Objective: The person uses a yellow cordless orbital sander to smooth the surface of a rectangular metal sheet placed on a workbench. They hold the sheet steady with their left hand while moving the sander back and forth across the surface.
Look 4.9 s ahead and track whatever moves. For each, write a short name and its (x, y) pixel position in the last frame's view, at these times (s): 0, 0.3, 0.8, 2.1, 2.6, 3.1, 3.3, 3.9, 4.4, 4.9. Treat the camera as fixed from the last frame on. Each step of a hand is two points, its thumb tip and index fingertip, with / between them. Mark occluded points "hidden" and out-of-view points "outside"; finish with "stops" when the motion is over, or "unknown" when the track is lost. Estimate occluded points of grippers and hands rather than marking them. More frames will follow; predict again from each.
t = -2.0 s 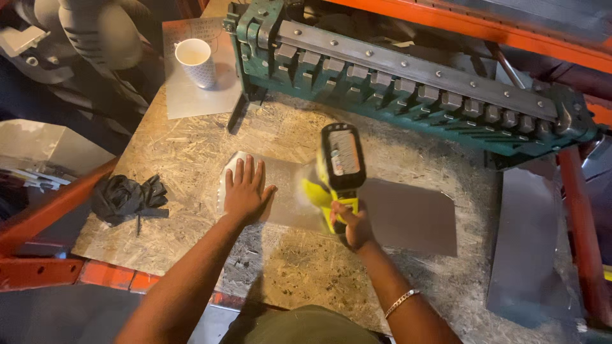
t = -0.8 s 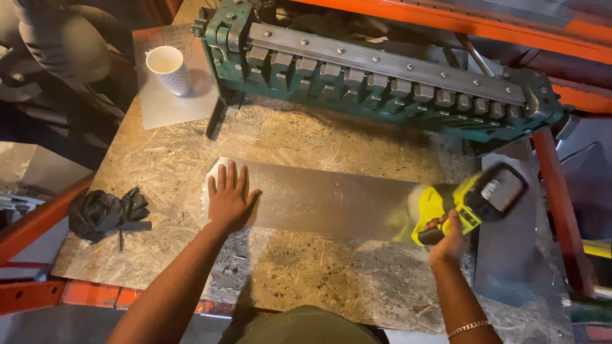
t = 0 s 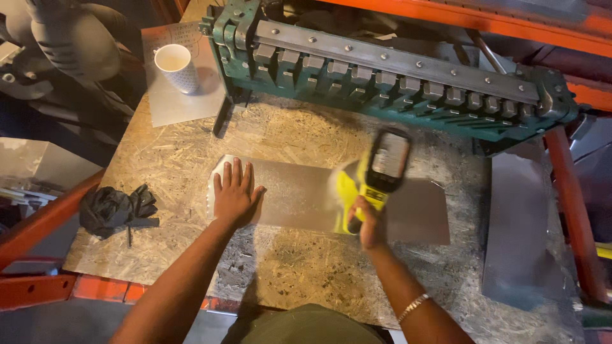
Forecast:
yellow cordless orbital sander: (370, 183) (322, 182) (335, 202) (464, 229) (382, 210) (308, 199) (312, 203) (411, 219) (479, 223) (456, 187)
right hand: (357, 198)/(358, 207) (320, 207)/(320, 213) (339, 230)/(353, 223) (462, 254)/(454, 260) (376, 242)/(376, 247) (309, 228)/(312, 232) (319, 240)/(327, 238) (412, 252)/(403, 264) (481, 245)/(472, 251) (461, 204)/(451, 214)

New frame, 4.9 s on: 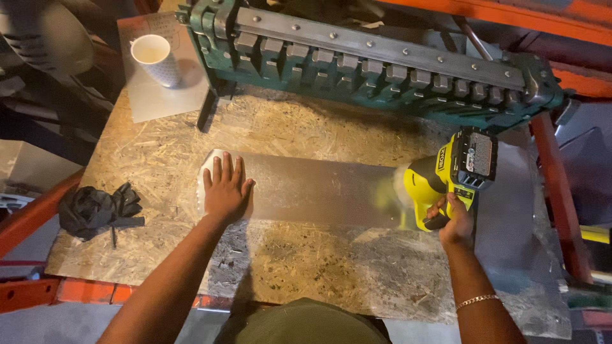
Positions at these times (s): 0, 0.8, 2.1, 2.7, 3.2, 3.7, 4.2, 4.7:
yellow cordless orbital sander: (446, 177) (447, 204) (422, 174) (388, 195) (408, 195) (381, 170) (356, 202) (394, 187)
right hand: (451, 194)/(440, 204) (449, 225)/(438, 234) (419, 188)/(412, 200) (391, 225)/(385, 233) (411, 220)/(403, 230) (382, 185)/(375, 198) (364, 237)/(359, 230) (390, 211)/(383, 222)

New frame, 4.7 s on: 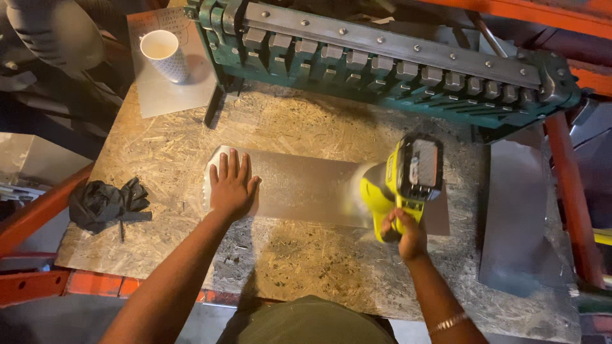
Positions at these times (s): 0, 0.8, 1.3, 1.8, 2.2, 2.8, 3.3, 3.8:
yellow cordless orbital sander: (402, 185) (333, 176) (350, 202) (446, 199) (484, 212) (424, 206) (340, 192) (303, 187)
right hand: (397, 209)/(389, 220) (333, 206)/(333, 207) (356, 235)/(358, 220) (448, 218)/(443, 227) (484, 231)/(471, 240) (421, 235)/(413, 241) (337, 221)/(340, 224) (307, 219)/(313, 220)

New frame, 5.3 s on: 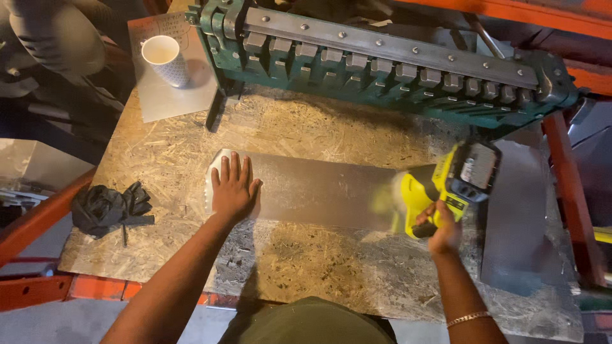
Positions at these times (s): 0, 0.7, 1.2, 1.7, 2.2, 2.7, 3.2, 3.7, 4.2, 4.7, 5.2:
yellow cordless orbital sander: (447, 188) (334, 162) (314, 170) (403, 173) (468, 199) (454, 211) (415, 178) (394, 201) (446, 199) (411, 179) (355, 182)
right hand: (440, 201)/(430, 213) (328, 182)/(332, 189) (323, 193)/(314, 199) (401, 192)/(398, 203) (468, 217)/(455, 229) (452, 235)/(443, 242) (414, 192)/(409, 204) (401, 229)/(394, 239) (439, 216)/(429, 226) (404, 192)/(395, 205) (356, 212)/(357, 221)

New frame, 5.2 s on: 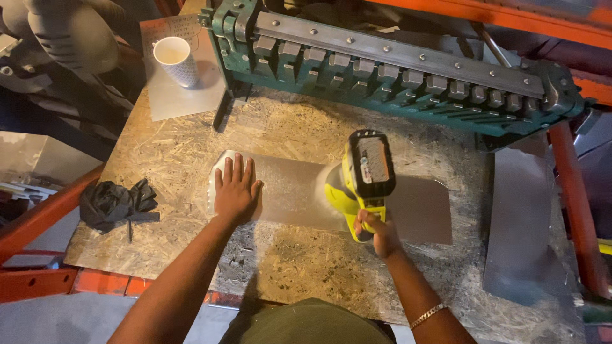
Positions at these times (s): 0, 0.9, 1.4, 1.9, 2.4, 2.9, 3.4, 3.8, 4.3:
yellow cordless orbital sander: (359, 183) (429, 193) (391, 181) (321, 177) (325, 204) (402, 215) (473, 217) (450, 212) (387, 198)
left hand: (260, 181)/(251, 159) (262, 182)/(252, 159) (262, 181)/(252, 160) (261, 182)/(252, 160) (261, 183)/(251, 161) (260, 182)/(251, 160) (262, 182)/(252, 159) (260, 183)/(252, 165) (270, 190)/(253, 172)
right hand: (359, 213)/(360, 223) (416, 204)/(407, 217) (383, 195)/(376, 210) (317, 208)/(316, 206) (329, 239)/(337, 234) (402, 248)/(394, 258) (465, 236)/(454, 244) (446, 229)/(434, 240) (378, 221)/(374, 231)

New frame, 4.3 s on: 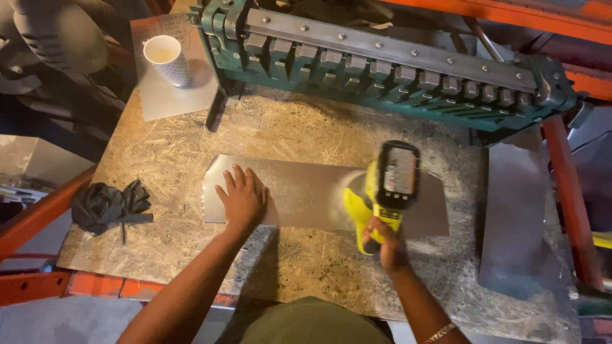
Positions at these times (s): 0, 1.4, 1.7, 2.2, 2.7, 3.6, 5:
yellow cordless orbital sander: (382, 195) (337, 171) (289, 160) (225, 149) (260, 152) (312, 169) (282, 159)
left hand: (265, 188)/(248, 171) (342, 211)/(332, 214) (299, 196)/(292, 199) (245, 182)/(240, 190) (275, 186)/(270, 190) (320, 205)/(310, 209) (297, 196)/(292, 198)
right hand: (374, 218)/(370, 227) (386, 209)/(410, 193) stops

